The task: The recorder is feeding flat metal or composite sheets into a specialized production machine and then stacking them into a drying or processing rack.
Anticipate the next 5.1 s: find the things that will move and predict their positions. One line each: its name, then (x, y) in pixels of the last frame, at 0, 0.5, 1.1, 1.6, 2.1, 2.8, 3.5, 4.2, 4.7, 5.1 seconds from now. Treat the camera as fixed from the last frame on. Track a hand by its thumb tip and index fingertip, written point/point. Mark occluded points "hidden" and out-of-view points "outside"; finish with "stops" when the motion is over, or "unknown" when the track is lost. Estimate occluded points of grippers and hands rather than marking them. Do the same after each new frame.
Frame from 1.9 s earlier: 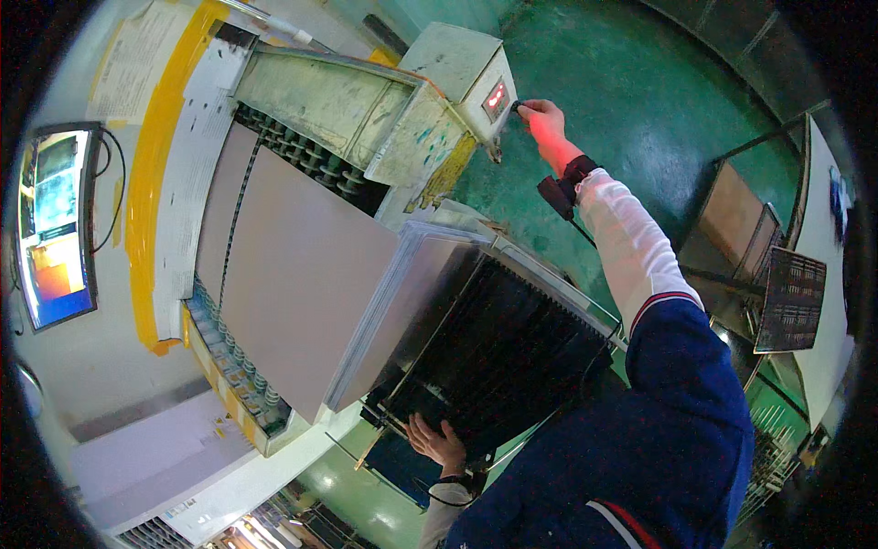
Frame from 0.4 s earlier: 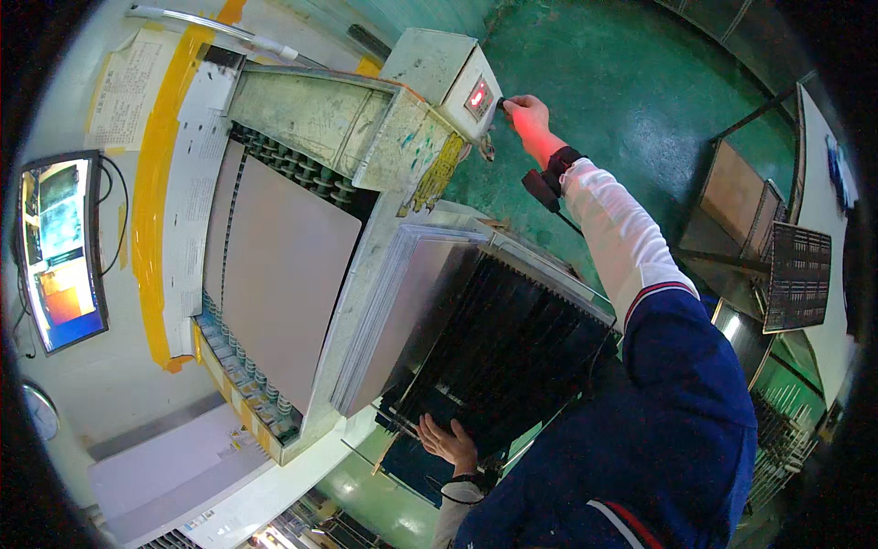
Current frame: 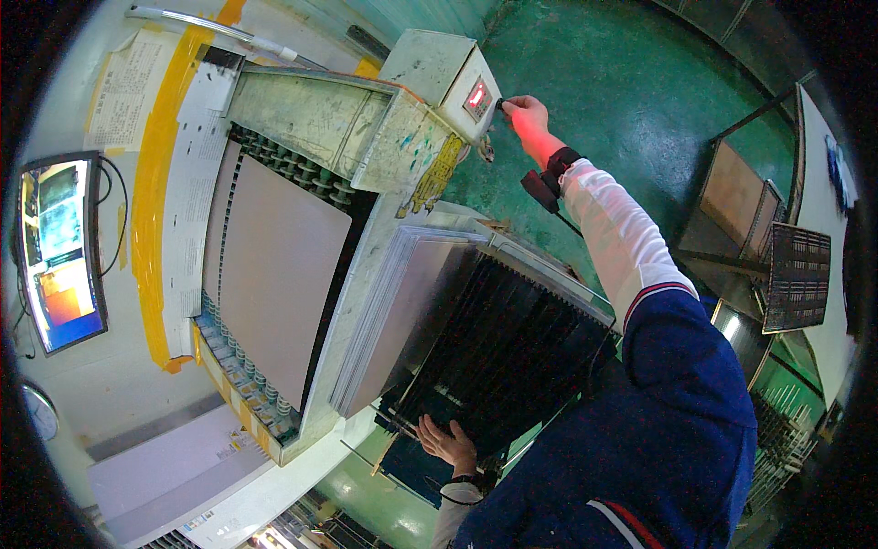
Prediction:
right hand: (501, 103)/(504, 103) (501, 102)/(504, 102) (501, 101)/(503, 103) (500, 102)/(503, 103) (494, 105)/(501, 96) (495, 108)/(503, 94) (494, 107)/(497, 95) (493, 107)/(503, 97) (686, 195)/(676, 195) (766, 319)/(760, 309)

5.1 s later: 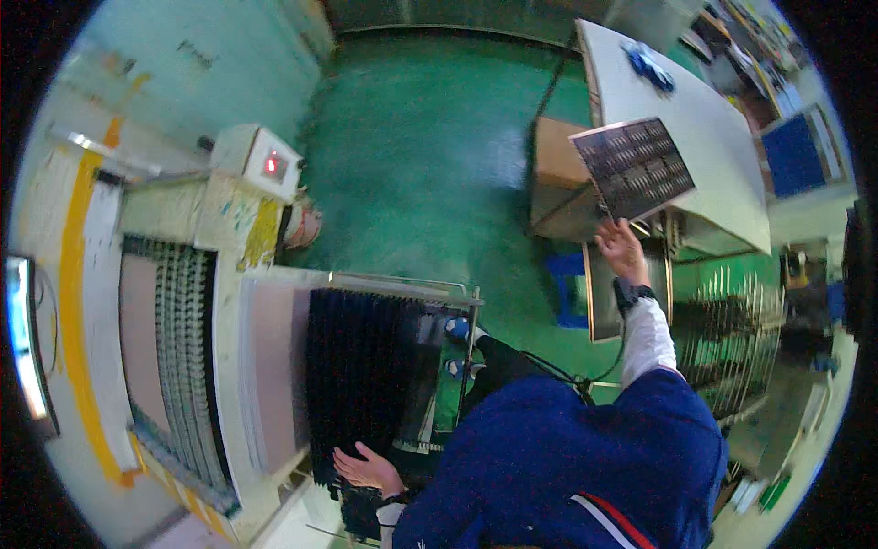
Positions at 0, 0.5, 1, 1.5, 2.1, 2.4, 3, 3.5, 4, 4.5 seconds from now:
dark patterned circuit board: (635, 169) (600, 130) (223, 315) (198, 406) (181, 399) (178, 400) (171, 400) (155, 407) stops
right hand: (625, 223)/(615, 219) (601, 161)/(590, 163) (364, 257)/(343, 249) (247, 343)/(244, 342) (234, 338)/(239, 343) (229, 339)/(234, 344) (223, 339)/(228, 345) (259, 368)/(262, 366) (275, 369)/(264, 369) (275, 369)/(267, 369)

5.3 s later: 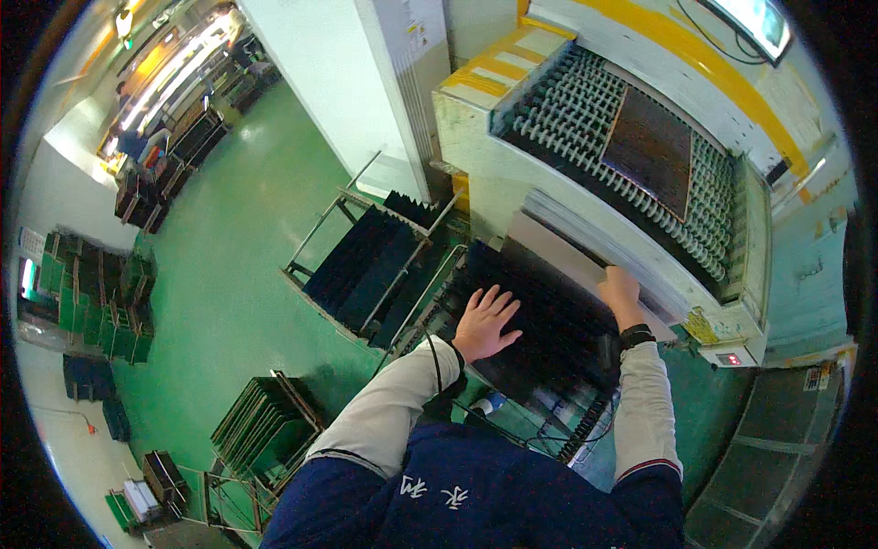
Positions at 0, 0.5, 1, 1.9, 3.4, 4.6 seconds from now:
plain copper-colored sheet: (576, 279) (576, 279) (577, 277) (586, 270) (645, 252) (643, 216)
left hand: (517, 332)/(517, 301) (437, 399)/(446, 406) (212, 506)/(210, 511) outside outside outside
right hand: (605, 279)/(606, 278) (606, 282)/(609, 280) (606, 280)/(608, 280) (622, 259)/(625, 250) (614, 294)/(613, 286) (611, 256)/(607, 253)

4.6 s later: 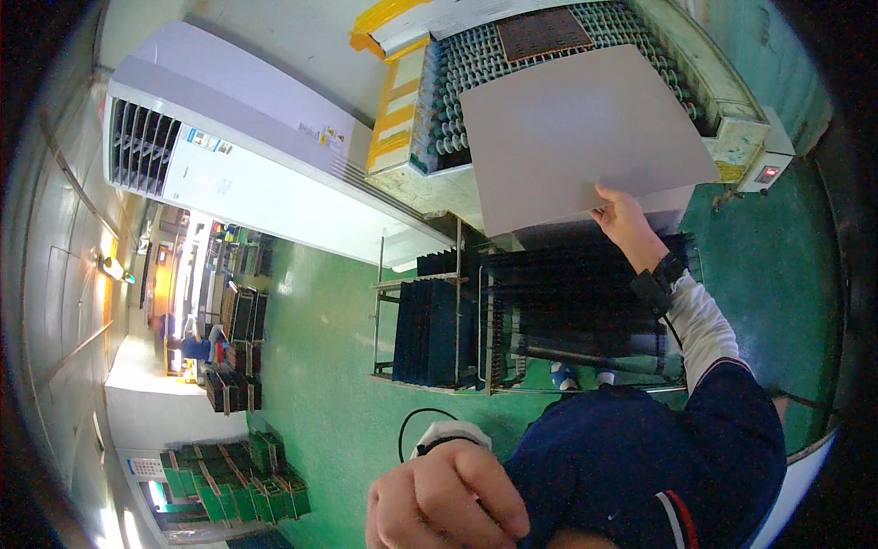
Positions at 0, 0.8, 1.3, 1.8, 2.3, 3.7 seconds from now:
plain copper-colored sheet: (579, 135) (581, 116) (584, 106) (580, 101) (531, 100) (531, 100)
left hand: outside outside (501, 547)/outside outside/(512, 548) outside/(542, 542) (558, 299)/(552, 298)
right hand: (598, 182)/(596, 182) (597, 171)/(596, 169) (592, 162)/(589, 164) (576, 163)/(569, 179) (581, 172)/(578, 181) (597, 210)/(600, 205)

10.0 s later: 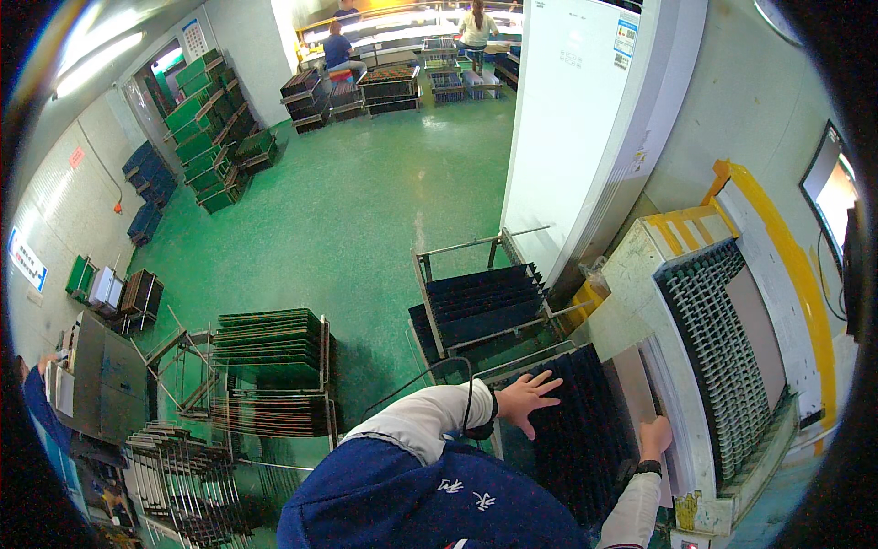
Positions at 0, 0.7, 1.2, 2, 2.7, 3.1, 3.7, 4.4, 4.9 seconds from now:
plain copper-colored sheet: (637, 409) (637, 409) (636, 409) (636, 408) (636, 408) (636, 409) (637, 409) (659, 401) (751, 347)
right hand: (646, 421)/(652, 426) (647, 424)/(654, 425) (645, 425)/(653, 425) (643, 425)/(654, 424) (646, 426)/(654, 425) (646, 425)/(653, 426) (645, 426)/(653, 426) (679, 413)/(689, 410) (768, 423)/(773, 422)

